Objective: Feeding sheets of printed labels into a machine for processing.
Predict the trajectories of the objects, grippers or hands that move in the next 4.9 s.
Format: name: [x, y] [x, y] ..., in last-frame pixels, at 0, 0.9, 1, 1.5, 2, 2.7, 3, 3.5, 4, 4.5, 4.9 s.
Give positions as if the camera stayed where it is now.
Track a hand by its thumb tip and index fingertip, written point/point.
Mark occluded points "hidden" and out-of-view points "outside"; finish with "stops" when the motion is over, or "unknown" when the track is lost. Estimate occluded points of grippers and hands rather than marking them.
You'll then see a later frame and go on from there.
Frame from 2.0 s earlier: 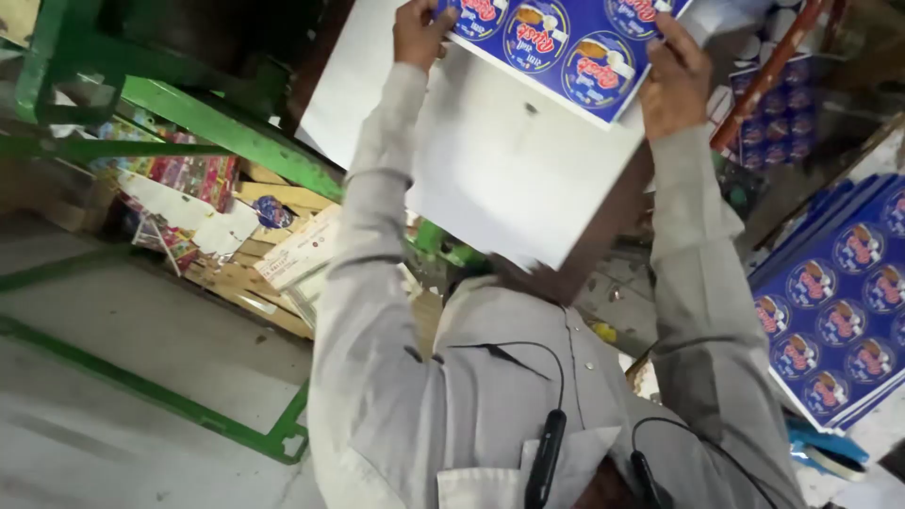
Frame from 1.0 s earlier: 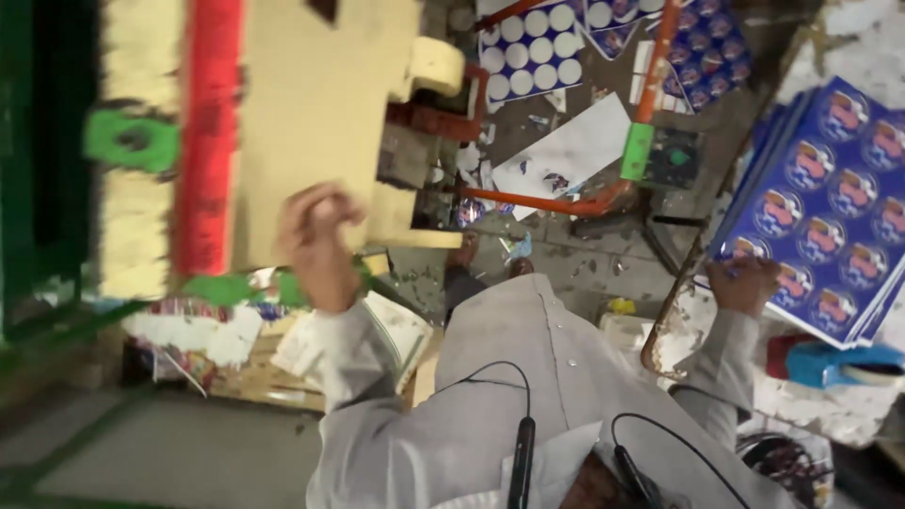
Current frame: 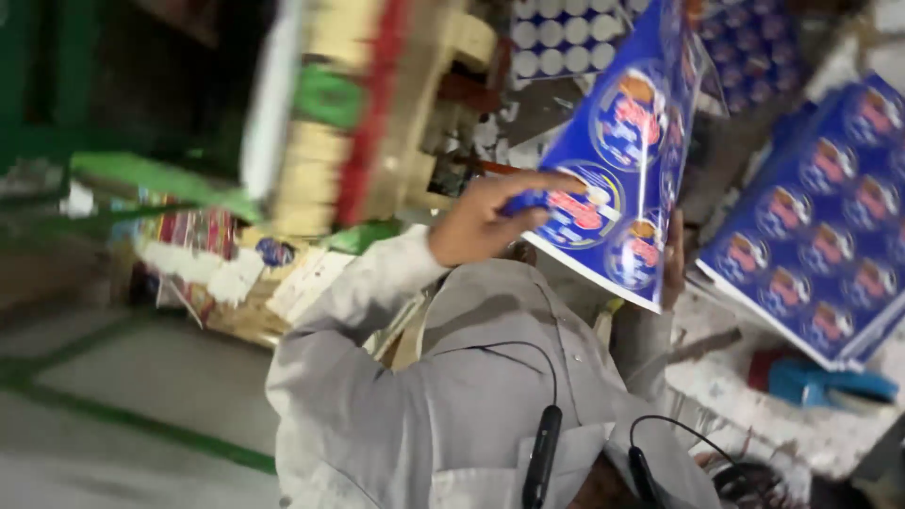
blue label sheet: [622, 156] [363, 31] [300, 18] hidden hidden hidden hidden hidden hidden hidden hidden
blue label sheet: [820, 219] [820, 219] [820, 219] [852, 224] [755, 182] [438, 33] [408, 25] [266, 15] stops
blue label sheet: hidden hidden hidden hidden [834, 216] [834, 216] [834, 216] [834, 216] [847, 220] [697, 203] [615, 93]
left hand: [543, 210]/[567, 175] [256, 40]/[238, 27] [219, 35]/[201, 15] [451, 137]/[459, 126] [644, 223]/[651, 209] [316, 37]/[323, 44] [312, 36]/[299, 39] [141, 127]/[133, 106] [568, 190]/[582, 174] [639, 227]/[649, 217] [462, 173]/[474, 152]
right hand: [683, 232]/[666, 200] [596, 123]/[617, 97] [668, 185]/[691, 166] [759, 269]/[771, 275] [719, 285]/[741, 281] [539, 39]/[526, 10] [492, 18]/outside [706, 238]/[742, 235] [771, 261]/[771, 275] [702, 303]/[716, 292] [679, 200]/[664, 139]

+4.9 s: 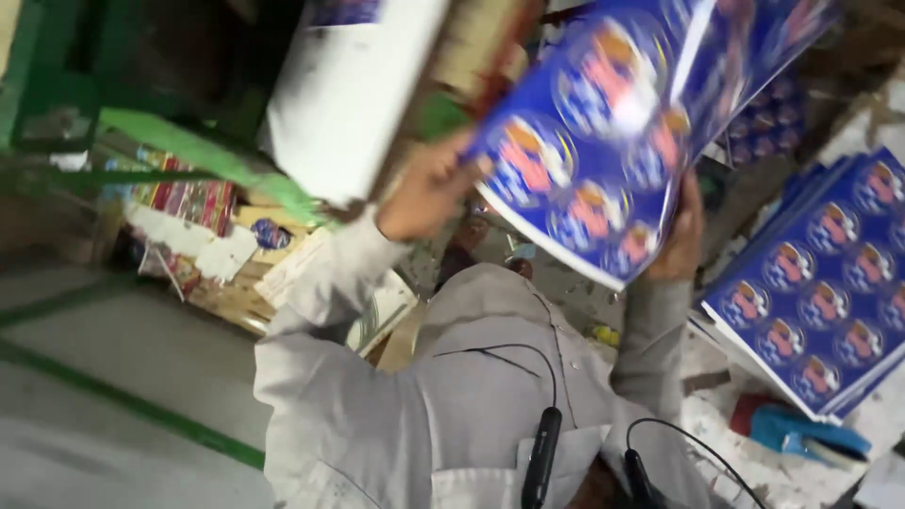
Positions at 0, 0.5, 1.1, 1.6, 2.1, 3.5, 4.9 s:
blue label sheet: [629, 120] [467, 42] hidden hidden hidden hidden hidden
blue label sheet: [820, 276] [820, 276] [820, 276] [805, 263] [668, 233] hidden [354, 16]
blue label sheet: hidden hidden hidden hidden [821, 249] [821, 249] [607, 96]
left hand: [490, 166]/[502, 150] [361, 43]/[344, 41] [197, 80]/[198, 58] [577, 203]/[595, 196] [600, 255]/[622, 223] [278, 42]/[272, 11] [452, 137]/[461, 117]
right hand: [684, 219]/[674, 164] [541, 34]/[557, 7] [696, 275]/[751, 271] [727, 295]/[737, 301] [664, 321]/[678, 304] [723, 252]/[757, 249] [653, 201]/[646, 166]

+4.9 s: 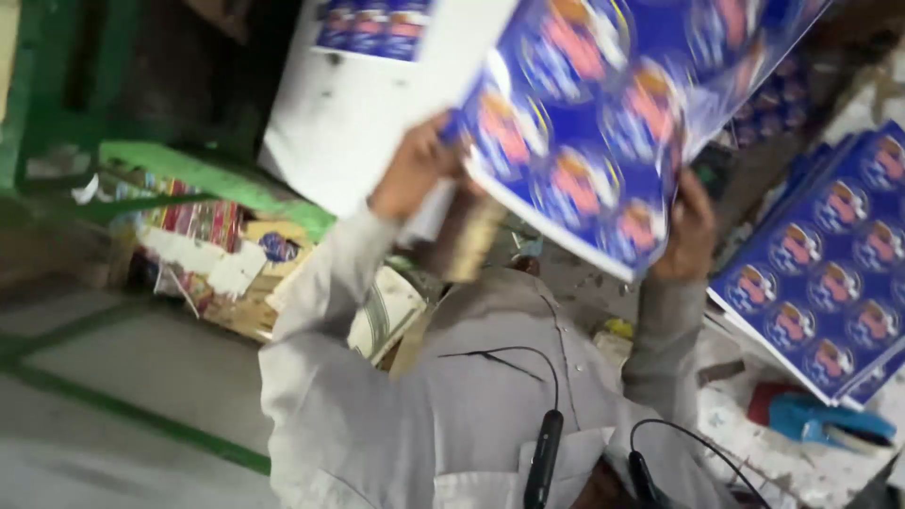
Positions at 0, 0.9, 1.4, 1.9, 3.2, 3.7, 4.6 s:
blue label sheet: [622, 99] outside hidden hidden hidden hidden hidden
blue label sheet: [823, 262] [823, 262] outside outside [368, 27] hidden hidden
blue label sheet: hidden hidden hidden hidden [814, 289] [877, 299] [722, 207]
left hand: [470, 140]/[478, 119] [258, 70]/[242, 39] [574, 162]/[580, 160] [767, 288]/[761, 283] [300, 42]/[279, 22] [500, 164]/[508, 156] [633, 244]/[646, 224]
right hand: [673, 201]/[667, 165] [741, 233]/[777, 226] [767, 297]/[776, 309] [785, 302]/[793, 300] [684, 160]/[698, 148] [759, 322]/[773, 327] [710, 269]/[712, 243]

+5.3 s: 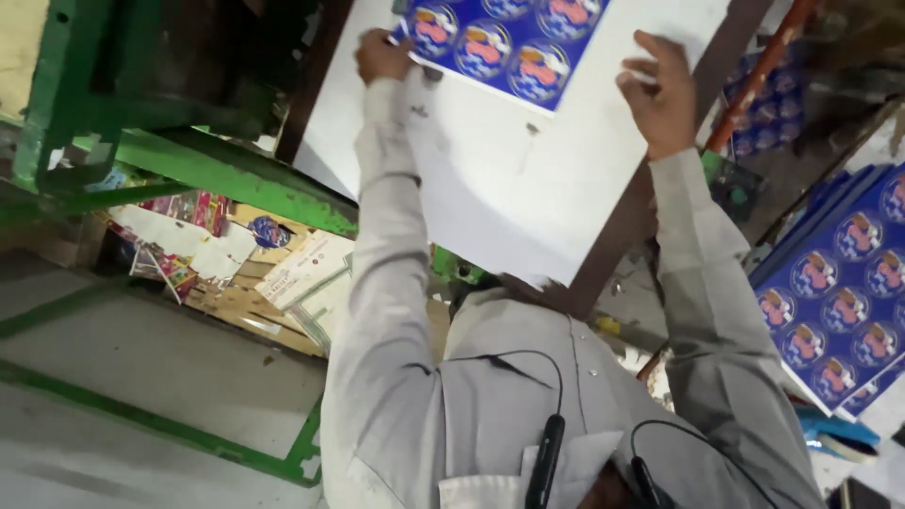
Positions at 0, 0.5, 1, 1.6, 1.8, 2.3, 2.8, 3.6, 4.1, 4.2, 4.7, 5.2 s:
blue label sheet: [502, 40] hidden hidden hidden [541, 3] hidden hidden hidden hidden hidden hidden hidden
blue label sheet: [837, 290] [837, 290] [900, 289] [724, 229] [701, 148] [544, 38] outside outside outside outside hidden hidden
blue label sheet: hidden hidden hidden [873, 291] [873, 291] [873, 291] [873, 291] outside [852, 279] [821, 309] [525, 44] [430, 20]
left hand: [411, 40]/[392, 37] [376, 226]/[373, 207] [720, 256]/[724, 255] [702, 266]/[718, 244] [592, 180]/[601, 156] [454, 44]/[437, 36] [348, 57]/[336, 27] [754, 298]/[751, 296] [849, 315]/[870, 292] [817, 325]/[848, 297] [447, 57]/[431, 54] [406, 70]/[394, 38]
right hand: [624, 76]/[643, 39] [755, 289]/[801, 293] [785, 315]/[794, 311] [731, 311]/[735, 283] [786, 243]/[768, 201] [644, 73]/[654, 44] [761, 273]/[797, 278] [801, 296]/[815, 302] [896, 357]/outside [873, 356]/[885, 331] [623, 29]/[632, 3] [798, 259]/[831, 252]

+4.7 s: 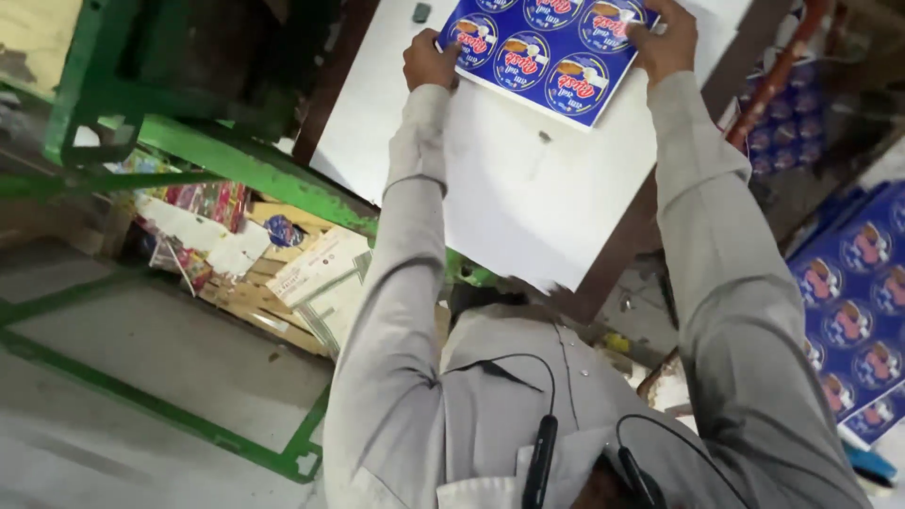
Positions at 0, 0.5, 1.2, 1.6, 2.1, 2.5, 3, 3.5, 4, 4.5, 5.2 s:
blue label sheet: [540, 45] [450, 13] [450, 13] [450, 13] [450, 13] [450, 13] hidden hidden hidden hidden hidden
blue label sheet: [855, 304] [855, 304] [889, 329] [861, 309] [824, 318] [594, 38] [805, 142] [783, 255] [767, 263] [603, 71] [517, 19]
left hand: [460, 41]/[444, 38] [413, 37]/[404, 3] [723, 280]/[725, 281] [765, 317]/[761, 320] [778, 316]/[782, 295] [465, 24]/[446, 15] outside [615, 200]/[628, 184] [659, 278]/[673, 260] [496, 47]/[495, 46] [436, 36]/[427, 9]
right hand: [635, 30]/[647, 5] [787, 278]/[821, 275] [773, 331]/[793, 341] [783, 317]/[793, 318] [865, 369]/[870, 363] [704, 14]/outside [827, 196]/[863, 167] [746, 341]/[781, 316] [732, 329]/[761, 310] [720, 67]/[739, 33] [776, 321]/[838, 321]

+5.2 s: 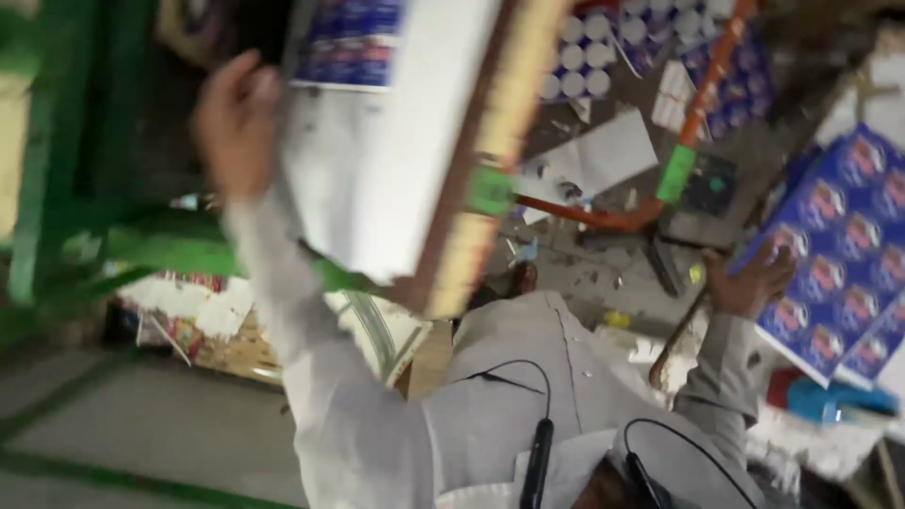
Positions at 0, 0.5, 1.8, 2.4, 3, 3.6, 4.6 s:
blue label sheet: [834, 254] outside [431, 85] [271, 49] hidden hidden hidden
blue label sheet: hidden [860, 274] [860, 274] [860, 274] [854, 236] [720, 228] [346, 66]
left hand: [268, 86]/[251, 61] [542, 205]/[546, 188] [354, 72]/[348, 70] [210, 133]/[191, 109] [582, 203]/[587, 200] [658, 276]/[675, 249] [262, 83]/[247, 78]
right hand: [711, 248]/[766, 232] [783, 312]/[789, 305] [543, 52]/[538, 25] [718, 247]/[782, 243] [720, 281]/[749, 276] [718, 306]/[737, 288] [609, 131]/[623, 102]

